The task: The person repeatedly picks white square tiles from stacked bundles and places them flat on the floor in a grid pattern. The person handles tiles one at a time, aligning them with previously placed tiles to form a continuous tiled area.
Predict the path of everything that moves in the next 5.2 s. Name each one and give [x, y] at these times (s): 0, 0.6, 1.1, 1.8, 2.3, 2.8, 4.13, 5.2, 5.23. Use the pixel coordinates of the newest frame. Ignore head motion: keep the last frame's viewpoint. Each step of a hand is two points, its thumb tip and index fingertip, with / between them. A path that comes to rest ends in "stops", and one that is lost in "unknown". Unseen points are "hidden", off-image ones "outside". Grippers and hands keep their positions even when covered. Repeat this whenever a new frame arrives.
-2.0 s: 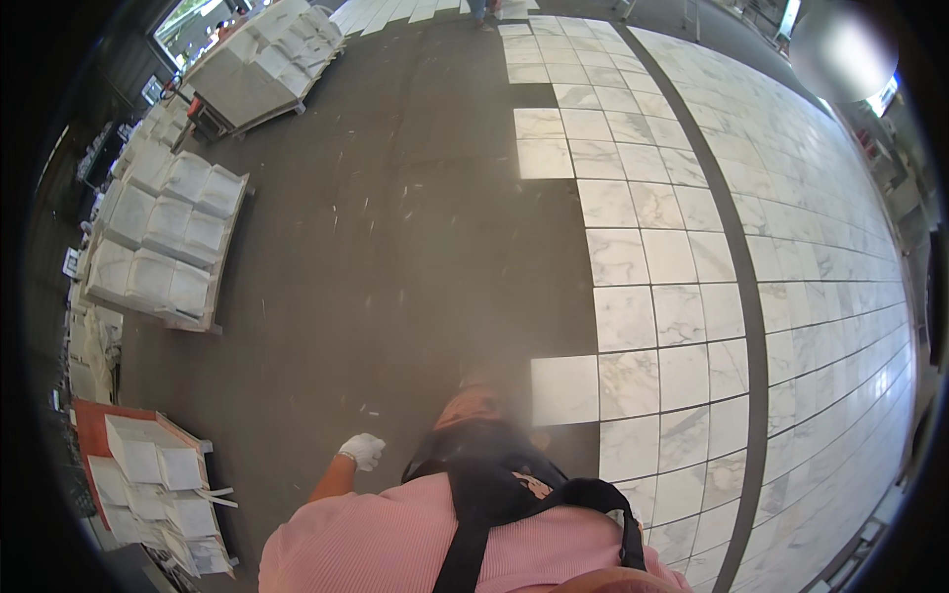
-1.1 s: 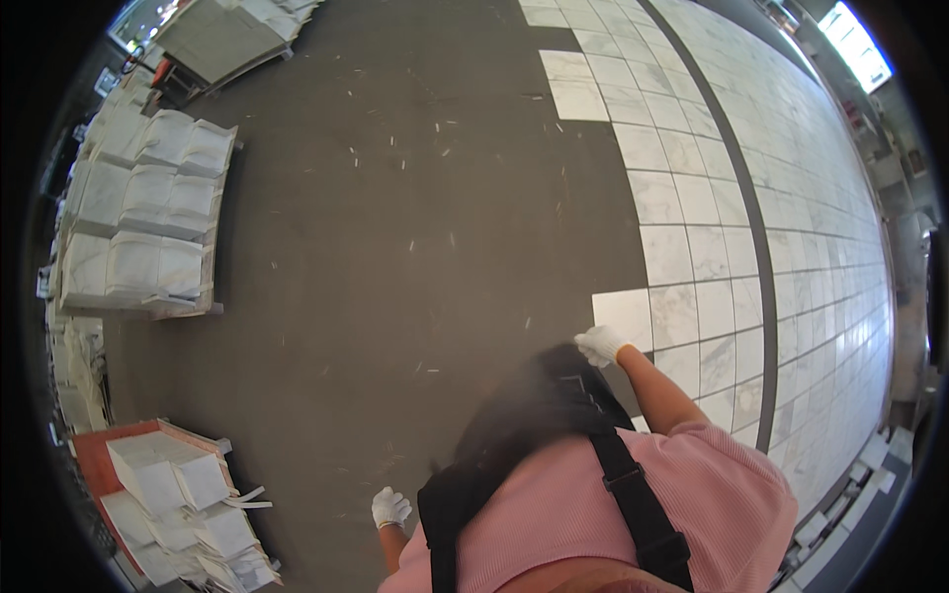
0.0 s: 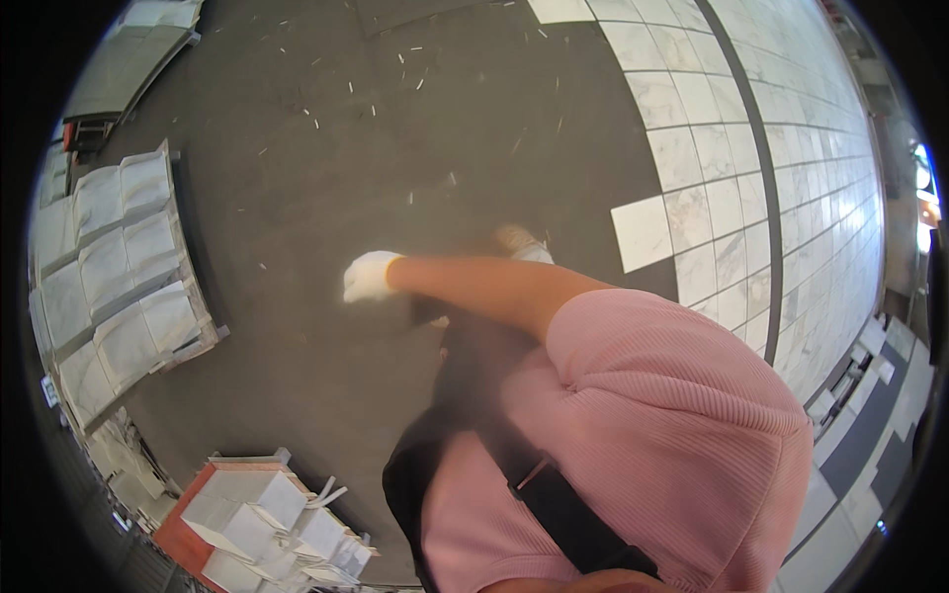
white square marble tile: hidden hidden hidden [236, 571] [236, 571] [236, 571] [236, 571] [273, 546] [273, 547]
left hand: [409, 448]/[403, 445] [355, 457]/[348, 455] [349, 458]/[349, 464] [399, 433]/[409, 436] [390, 480]/[396, 475] [383, 507]/[386, 503] [400, 566]/[405, 563] [410, 581]/[414, 578] [409, 580]/[413, 577]
right hand: [354, 294]/[361, 291] [398, 281]/[405, 280] [376, 240]/[379, 239] [241, 303]/[243, 299] [270, 300]/[272, 295] [261, 411]/[261, 406] [272, 557]/[266, 556] stops

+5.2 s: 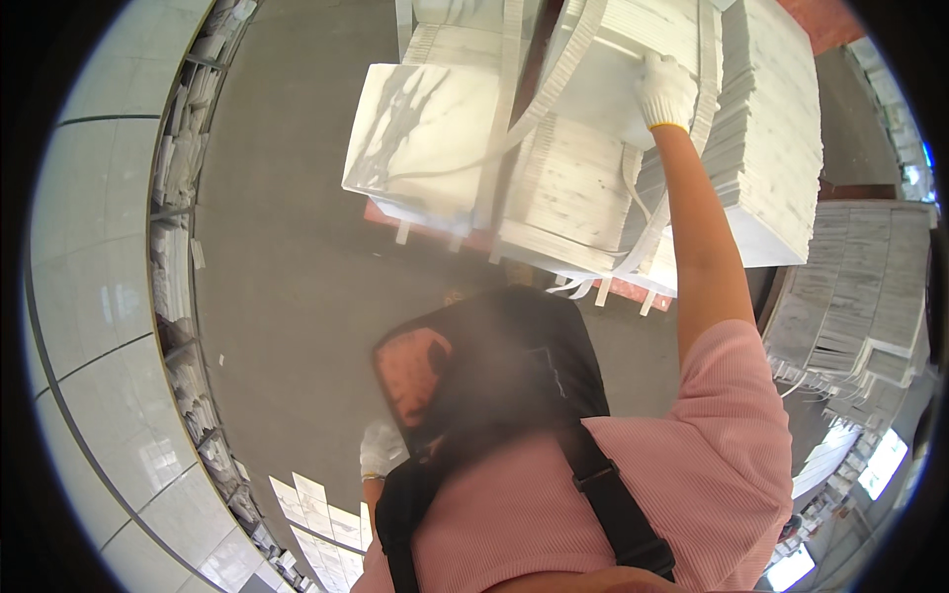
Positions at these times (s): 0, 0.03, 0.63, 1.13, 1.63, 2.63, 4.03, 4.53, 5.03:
white square marble tile: [608, 89] [607, 89] [587, 137] [487, 287] [364, 443] [443, 417] [332, 439] [338, 464] [343, 456]
left hand: [386, 429]/[383, 424] [392, 431]/[387, 424] [431, 459]/[427, 455] [384, 428]/[383, 420] [323, 412]/[340, 394] [347, 384]/[349, 364] [293, 379]/[302, 376] [282, 425]/[285, 426] [287, 422]/[290, 422]
right hand: [648, 75]/[651, 64] [647, 74]/[650, 66] [606, 136]/[601, 120] [508, 301]/[517, 285] [387, 459]/[382, 436] [507, 444]/[501, 427] [505, 396]/[519, 369] [559, 266]/[560, 248] [559, 267]/[559, 250]

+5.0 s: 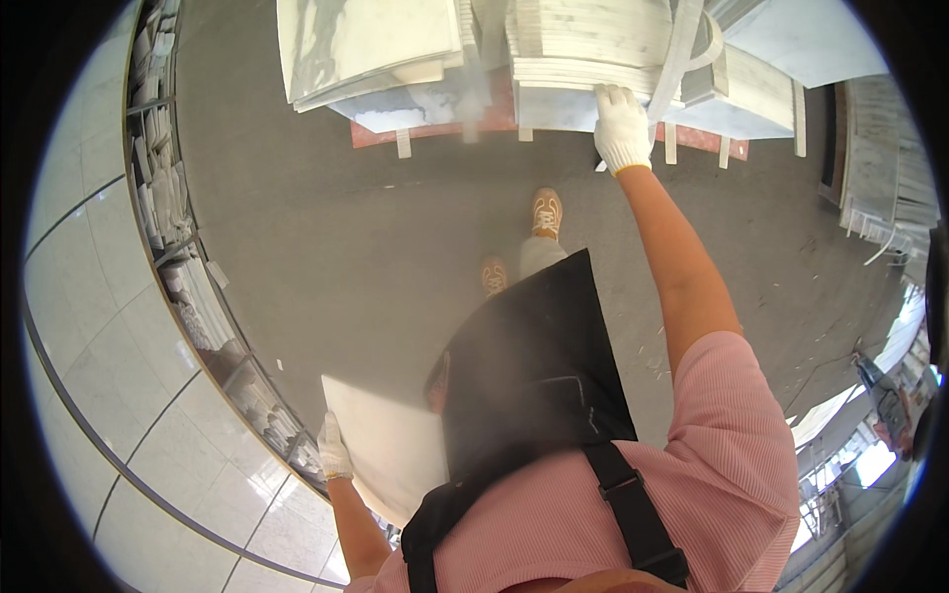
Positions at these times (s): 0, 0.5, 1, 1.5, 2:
white square marble tile: [389, 445] [394, 449] [366, 413] [329, 331] [554, 290]
white square marble tile with grey veins: [571, 110] [583, 143] [619, 223] [653, 427] [620, 461]
left hand: [326, 415]/[336, 411] [336, 421]/[348, 418] [311, 385]/[315, 377] [296, 284]/[314, 274] [647, 262]/[606, 212]
right hand: [607, 111]/[599, 87] [598, 150]/[598, 153] [645, 246]/[649, 236] [639, 484]/[651, 459] [602, 496]/[606, 481]

